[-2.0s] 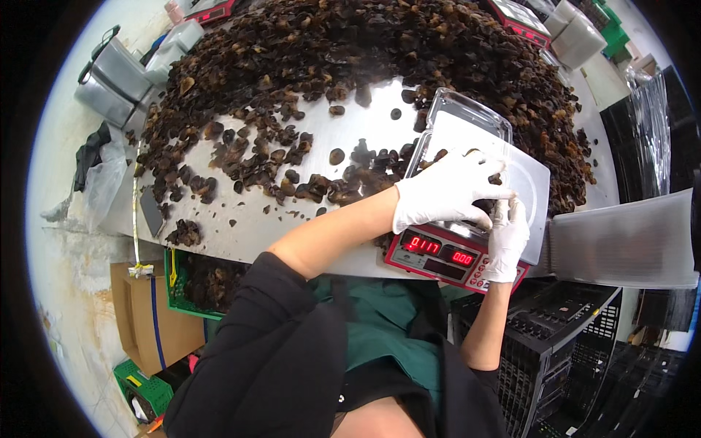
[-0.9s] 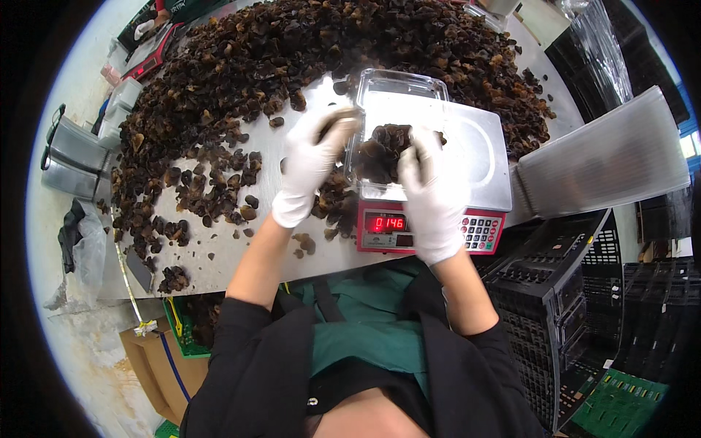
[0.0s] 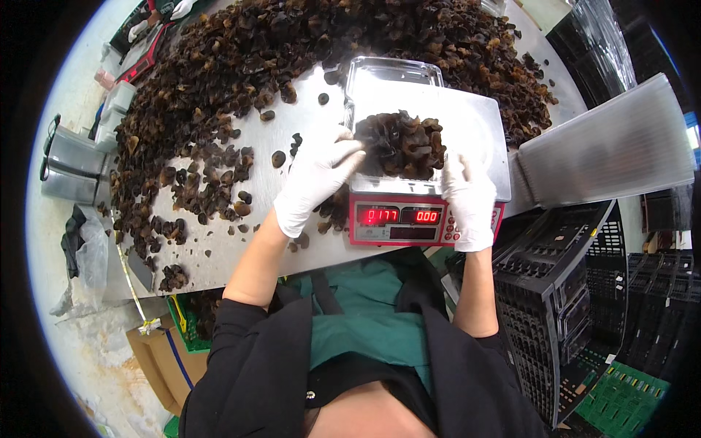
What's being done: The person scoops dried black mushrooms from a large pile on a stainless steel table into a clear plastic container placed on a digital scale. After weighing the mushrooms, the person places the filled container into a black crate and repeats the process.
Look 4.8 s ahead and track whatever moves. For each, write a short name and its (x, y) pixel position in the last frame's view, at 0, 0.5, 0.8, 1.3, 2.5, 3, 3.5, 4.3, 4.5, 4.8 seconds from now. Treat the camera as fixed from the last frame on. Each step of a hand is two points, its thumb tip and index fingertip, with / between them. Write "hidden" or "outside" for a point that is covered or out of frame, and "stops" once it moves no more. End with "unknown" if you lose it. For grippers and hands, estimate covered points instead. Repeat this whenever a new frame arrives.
clear plastic clamshell container: (396, 140) (399, 138) (385, 152) (563, 253) hidden hidden hidden hidden hidden hidden
handful of black mushrooms: (403, 146) (399, 141) (395, 142) (586, 271) hidden hidden hidden hidden hidden hidden
left hand: (356, 157)/(357, 144) (323, 66)/(339, 50) (336, 170)/(327, 136) (345, 183)/(347, 141) (296, 182)/(293, 162) (252, 147)/(256, 145) (192, 239)/(193, 232) (310, 198)/(313, 187) (228, 256)/(224, 244) (323, 210)/(322, 183)
right hand: (454, 160)/(460, 152) (456, 162)/(440, 161) (437, 175)/(428, 182) (605, 277)/(602, 266) unknown

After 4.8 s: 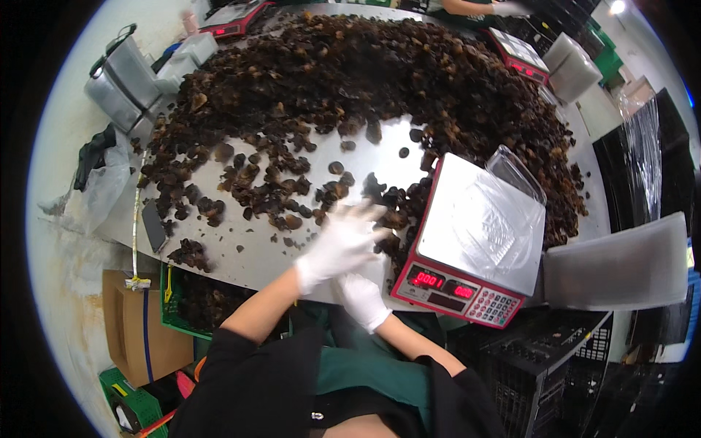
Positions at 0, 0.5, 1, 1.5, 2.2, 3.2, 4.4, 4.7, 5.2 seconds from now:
clear plastic clamshell container: (495, 219) (495, 219) (495, 219) (495, 219) (495, 219) (495, 219) (497, 220) (488, 221) (477, 218)
handful of black mushrooms: hidden hidden hidden hidden hidden hidden (364, 221) (430, 221) (465, 238)
left hand: (374, 256)/(384, 231) (333, 202)/(339, 186) (365, 123)/(367, 102) (369, 160)/(380, 136) (358, 250)/(371, 225) (328, 183)/(332, 176) (367, 244)/(366, 232) (434, 226)/(435, 217) (402, 195)/(405, 172)
right hand: (341, 283)/(339, 275) (340, 277)/(344, 277) (339, 280)/(343, 281) (341, 274)/(344, 277) (342, 274)/(345, 275) (341, 273)/(347, 276) (515, 246)/(513, 247) (518, 250)/(515, 247) (527, 251)/(525, 251)

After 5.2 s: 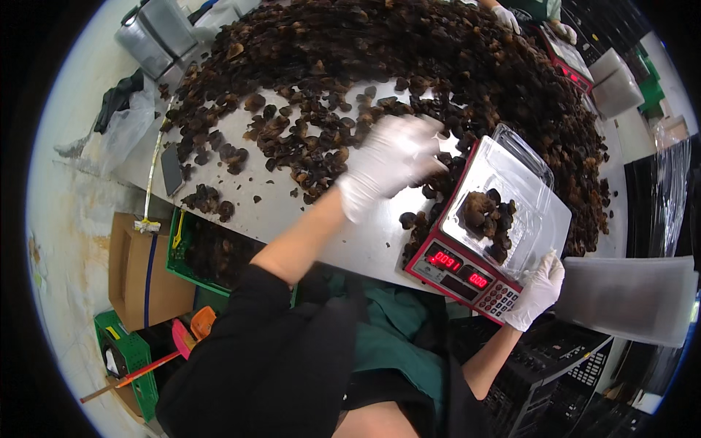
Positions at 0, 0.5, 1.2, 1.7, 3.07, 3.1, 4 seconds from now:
few black mushroom pieces: hidden hidden hidden hidden (424, 144) (437, 148) (475, 199)
left hand: (434, 169)/(440, 146) (392, 201)/(399, 179) (505, 248)/(523, 239) (486, 221)/(499, 203) (425, 150)/(437, 138) (442, 156)/(456, 143) (370, 211)/(381, 207)
right hand: (547, 252)/(545, 253) (535, 252)/(541, 249) (531, 248)/(539, 240) (507, 236)/(524, 229) (538, 258)/(539, 257) stops

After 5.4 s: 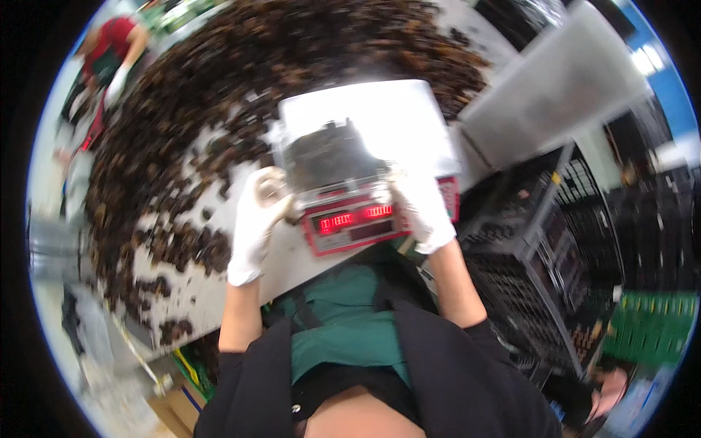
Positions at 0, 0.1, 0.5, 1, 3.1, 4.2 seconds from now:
clear plastic clamshell container: (332, 161) (331, 165) (545, 207) (530, 267) hidden hidden
handful of black mushrooms: (330, 158) (328, 158) (542, 202) (527, 268) hidden hidden
handful of black mushrooms: hidden hidden hidden hidden (257, 211) (295, 149)
left hand: (292, 197)/(278, 172) (285, 197)/(269, 172) (281, 186)/(272, 153) (246, 193)/(251, 181) (265, 213)/(250, 181) (300, 156)/(296, 139)
right hand: (390, 178)/(384, 181) (387, 183)/(382, 183) (594, 239)/(587, 228) (553, 263)/(548, 260) unknown

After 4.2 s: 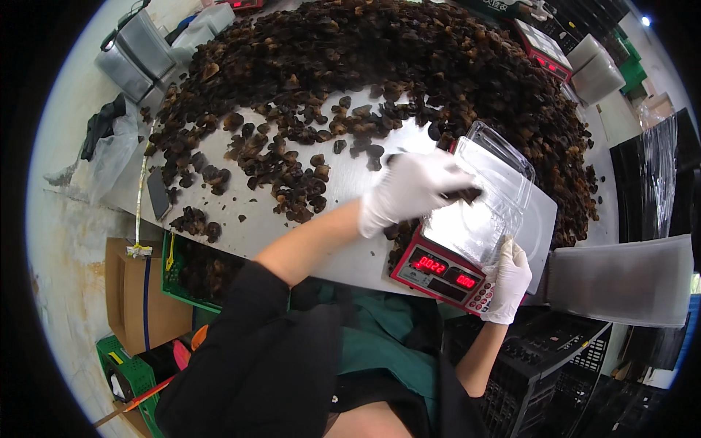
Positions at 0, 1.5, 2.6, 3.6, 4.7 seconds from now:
handful of black mushrooms: (462, 194) (482, 223) stops
left hand: (455, 198)/(464, 185) (491, 251)/(509, 231) (479, 198)/(485, 186) (365, 253)/(368, 266) (425, 207)/(426, 190)
right hand: (508, 241)/(502, 239) (512, 238)/(515, 230) (510, 242)/(516, 236) (517, 256)/(506, 251) (514, 244)/(527, 237)

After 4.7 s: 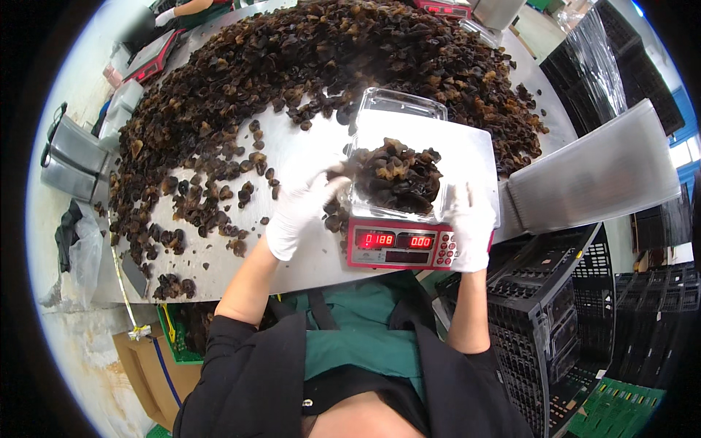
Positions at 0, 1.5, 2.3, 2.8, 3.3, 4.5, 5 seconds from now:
clear plastic clamshell container: (398, 166) (602, 339) hidden hidden hidden hidden hidden
handful of black mushrooms: (396, 175) (599, 339) hidden hidden hidden hidden hidden
left hand: (345, 189)/(340, 174) (305, 191)/(307, 167) (302, 208)/(306, 197) (273, 179)/(275, 170) (352, 113)/(356, 97) (277, 146)/(279, 126) (290, 217)/(288, 190)
right hand: (454, 187)/(466, 175) (626, 348)/(625, 342) (561, 359)/(549, 369) (551, 346)/(541, 352) (642, 281)/(634, 288) (685, 169)/(683, 156) unknown

